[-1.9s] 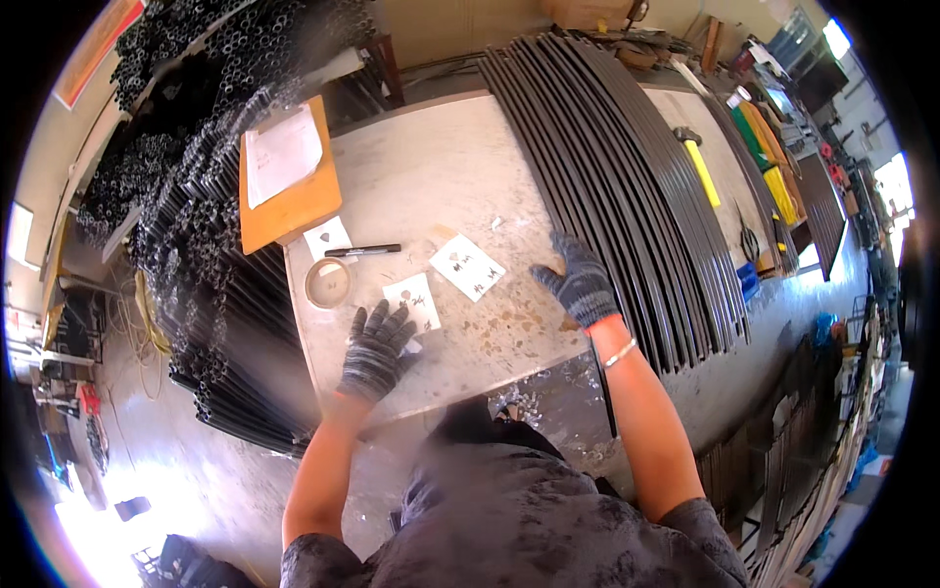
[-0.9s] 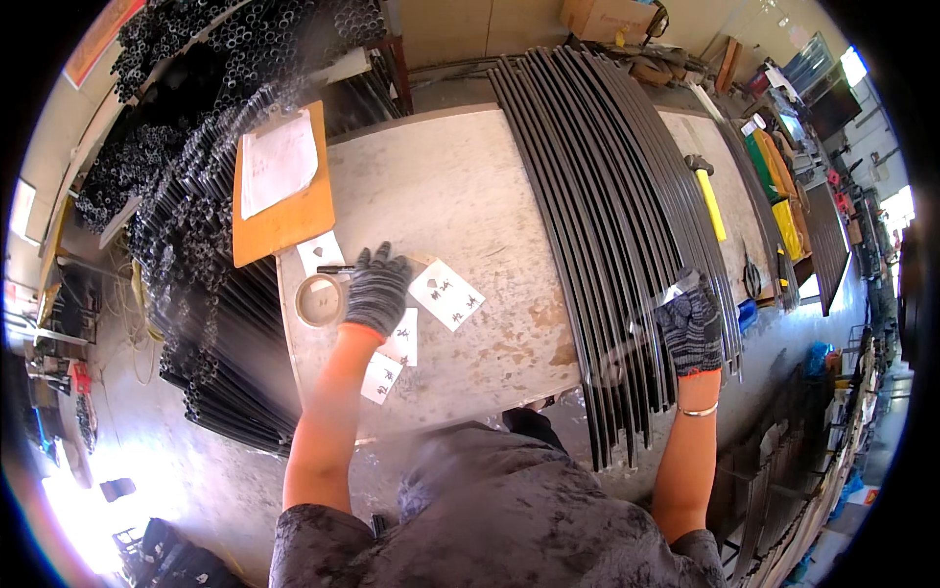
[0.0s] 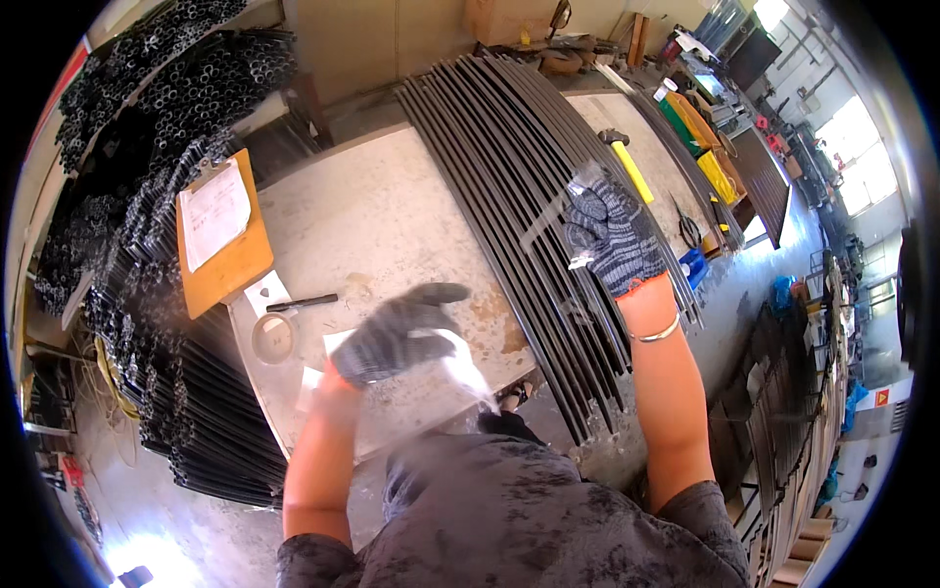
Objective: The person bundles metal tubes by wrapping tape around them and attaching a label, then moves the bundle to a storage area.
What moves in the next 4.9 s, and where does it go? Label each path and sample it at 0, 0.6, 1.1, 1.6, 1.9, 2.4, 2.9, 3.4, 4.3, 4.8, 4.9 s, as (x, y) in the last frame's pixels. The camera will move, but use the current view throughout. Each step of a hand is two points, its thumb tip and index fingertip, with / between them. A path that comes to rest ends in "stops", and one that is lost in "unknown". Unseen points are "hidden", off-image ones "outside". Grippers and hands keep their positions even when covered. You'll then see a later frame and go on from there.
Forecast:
white paper label with handwriting: (464, 367) (531, 374) (551, 352) (507, 337) (485, 352) (483, 346) (499, 299) (508, 316) (505, 320) (514, 321) (510, 332)
strip of clear tape: (555, 213) (573, 234) (588, 195) (598, 230) (576, 275) (482, 299) (492, 286) (487, 298) (495, 286) (489, 385) (495, 382)
left hand: (452, 351)/(456, 338) (510, 358)/(521, 338) (531, 331)/(534, 312) (483, 324)/(487, 314) (464, 338)/(463, 323) (466, 329)/(467, 307) (475, 294)/(476, 278) (481, 301)/(485, 280) (424, 276)/(427, 271) (501, 364)/(492, 327) (510, 356)/(499, 314)
right hand: (589, 172)/(590, 186) (627, 160)/(630, 176) (595, 188)/(600, 199) (628, 214)/(625, 224) (592, 268)/(606, 236) (495, 309)/(486, 297) (507, 299)/(510, 283) (504, 320)/(501, 298) (515, 313)/(512, 296) (525, 314)/(526, 300) (519, 322)/(519, 307)

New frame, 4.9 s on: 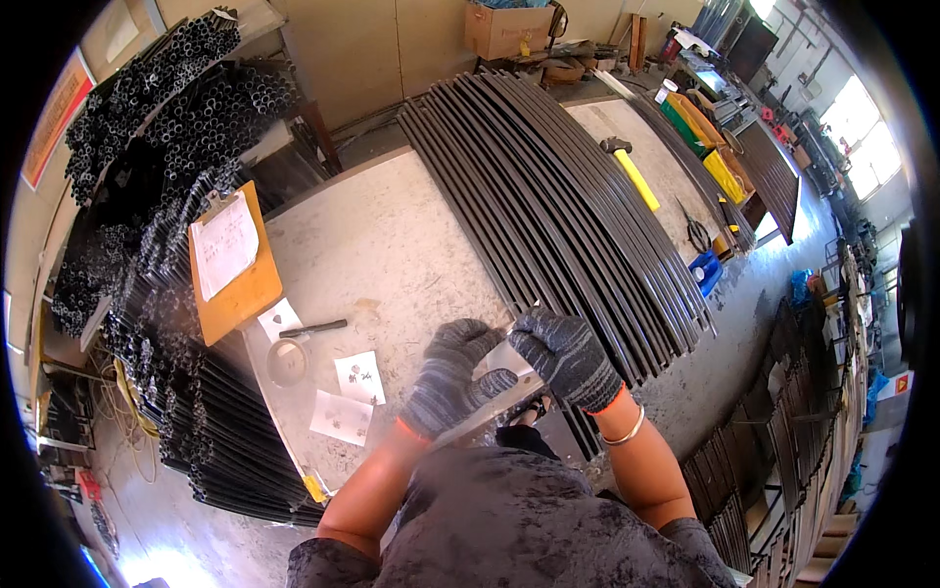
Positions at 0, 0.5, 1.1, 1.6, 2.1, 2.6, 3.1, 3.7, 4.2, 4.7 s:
white paper label with handwriting: (502, 357) (498, 367) (490, 353) (498, 361) (499, 384) (492, 387) (472, 375) (448, 373) (484, 360) (486, 328)
strip of clear tape: (496, 403) (476, 404) (504, 344) (510, 346) (514, 347) (507, 338) (478, 357) (450, 375) (520, 331) (526, 306)
left hand: (510, 377)/(500, 336) (486, 317)/(496, 313) (406, 300)/(420, 300) (468, 370)/(477, 355) (502, 363)/(516, 360) (494, 352)/(496, 346) (464, 319)/(455, 314) (432, 323)/(432, 292) (462, 318)/(459, 303) (455, 291)/(456, 282)
right hand: (519, 344)/(519, 329) (506, 390)/(495, 331) (526, 347)/(524, 339) (532, 355)/(529, 343) (526, 377)/(519, 355) (517, 380)/(516, 371) (474, 376)/(475, 350) (463, 410)/(444, 400) (543, 300)/(533, 298) (512, 305)/(514, 299)

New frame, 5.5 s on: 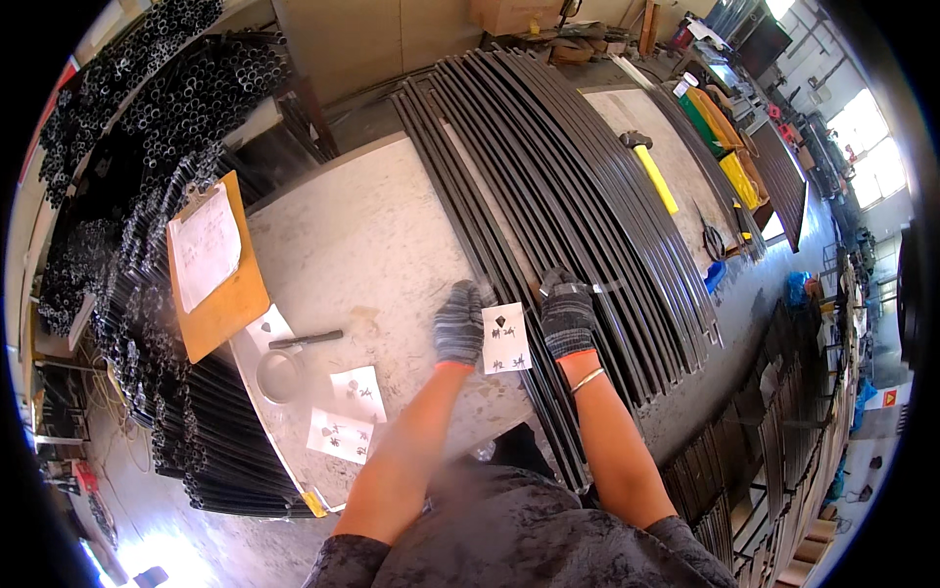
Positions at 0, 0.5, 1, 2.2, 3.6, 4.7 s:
white paper label with handwriting: (505, 338) (515, 325) stops
strip of clear tape: (566, 290) (555, 275) (569, 274) (547, 288) (533, 265) (530, 254)
right hand: (552, 288)/(552, 281) (558, 273)/(559, 273) (559, 279)/(563, 274) (572, 276)/(567, 266) (562, 267)/(569, 256) (563, 250)/(567, 258)

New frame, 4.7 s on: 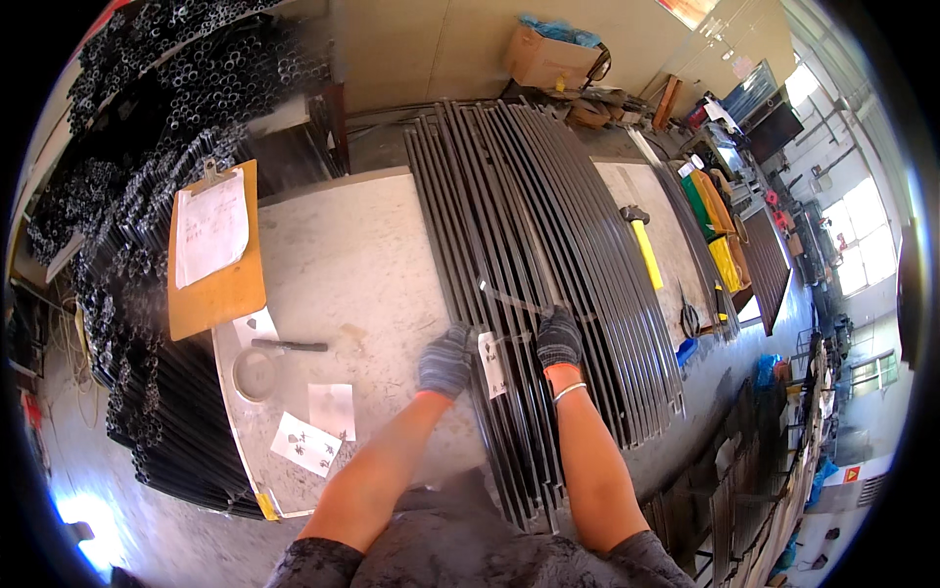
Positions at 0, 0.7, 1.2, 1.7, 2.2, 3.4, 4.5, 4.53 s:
white paper label with handwriting: (492, 365) (489, 327) (516, 314) (534, 385) (551, 421) (518, 459) hidden hidden
strip of clear tape: (519, 306) (505, 299) (524, 305) (543, 367) (536, 405) (482, 397) (510, 379) (510, 381)
bundle of dark metal tubes: (492, 297) (482, 284) (494, 283) (514, 331) (524, 349) (486, 406) (483, 322) (483, 322)
left hand: (470, 338)/(462, 329) (433, 303)/(430, 294) (464, 300)/(462, 302) (502, 354)/(518, 355) (503, 374)/(521, 373) (474, 354)/(481, 351) (501, 354)/(508, 326) (500, 355)/(505, 325)
right hand: (550, 308)/(551, 315) (544, 273)/(544, 271) (526, 287)/(526, 278) (550, 345)/(545, 340) (549, 380)/(544, 372) (513, 407)/(498, 395) (518, 369)/(516, 365) (519, 368)/(515, 364)

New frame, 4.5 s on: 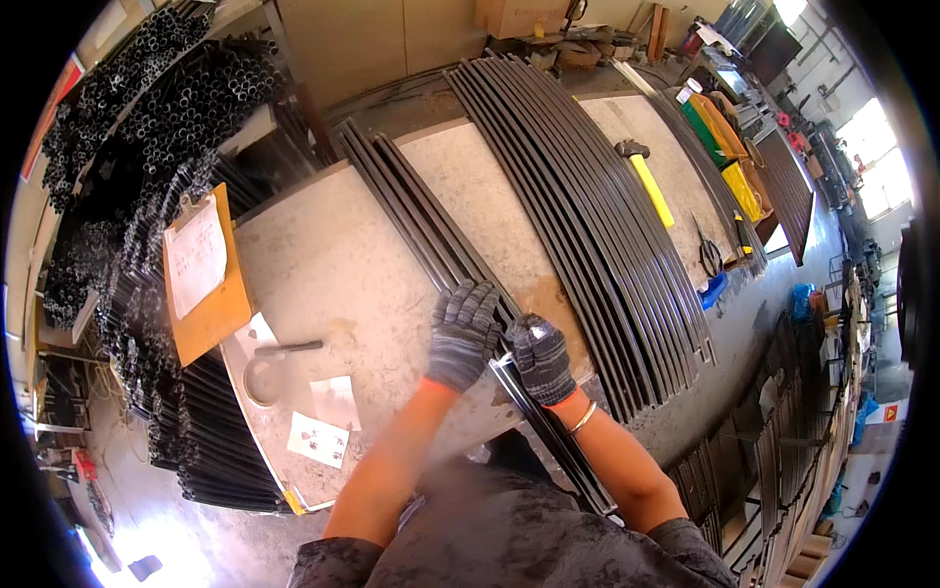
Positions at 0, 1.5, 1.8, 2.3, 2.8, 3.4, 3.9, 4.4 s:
strip of clear tape: (507, 353) (470, 358) (477, 344) (482, 364) (479, 360) (485, 367) (467, 378) (468, 370)
bundle of dark metal tubes: (470, 294) (454, 330) (458, 331) stops
left hand: (495, 326)/(494, 294) (487, 381)/(489, 365) (472, 363)/(466, 351) (476, 371)/(485, 375) (469, 343)/(470, 331) (443, 355)/(445, 338) (476, 372)/(482, 368) (478, 382)/(470, 378)
right hand: (512, 338)/(510, 334) (478, 363)/(477, 349) (475, 346)/(482, 345) (479, 382)/(497, 360) (496, 374)/(492, 361) (531, 360)/(519, 352) (471, 390)/(472, 381) (469, 378)/(468, 368)

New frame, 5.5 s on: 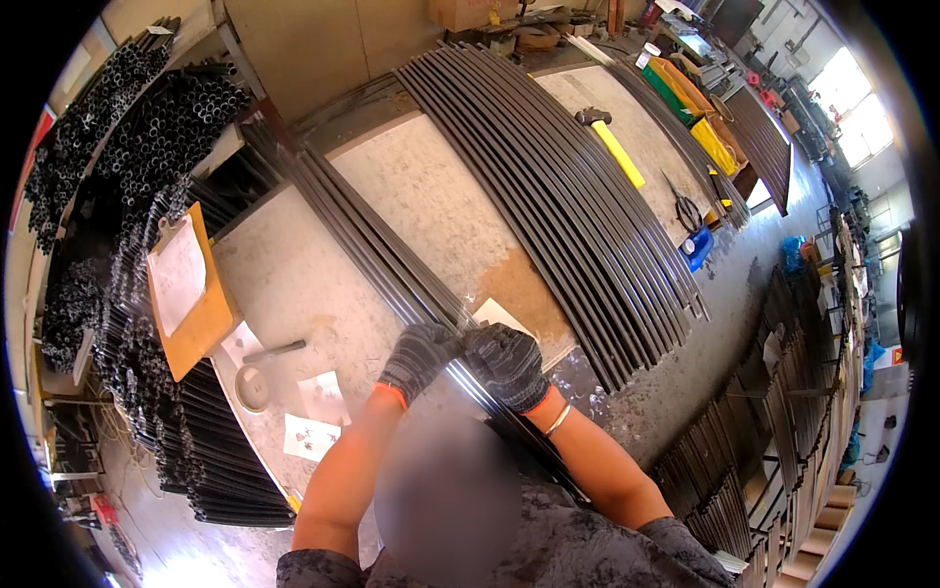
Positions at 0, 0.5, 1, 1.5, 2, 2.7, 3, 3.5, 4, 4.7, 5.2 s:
right hand: (466, 359)/(468, 338) (468, 355)/(468, 339) (477, 351)/(478, 338) (477, 348)/(476, 336) (472, 356)/(477, 340) (467, 359)/(478, 345) (475, 355)/(482, 344) (475, 357)/(479, 345) (468, 357)/(481, 348) (477, 358)/(480, 346) (484, 362)/(491, 351)

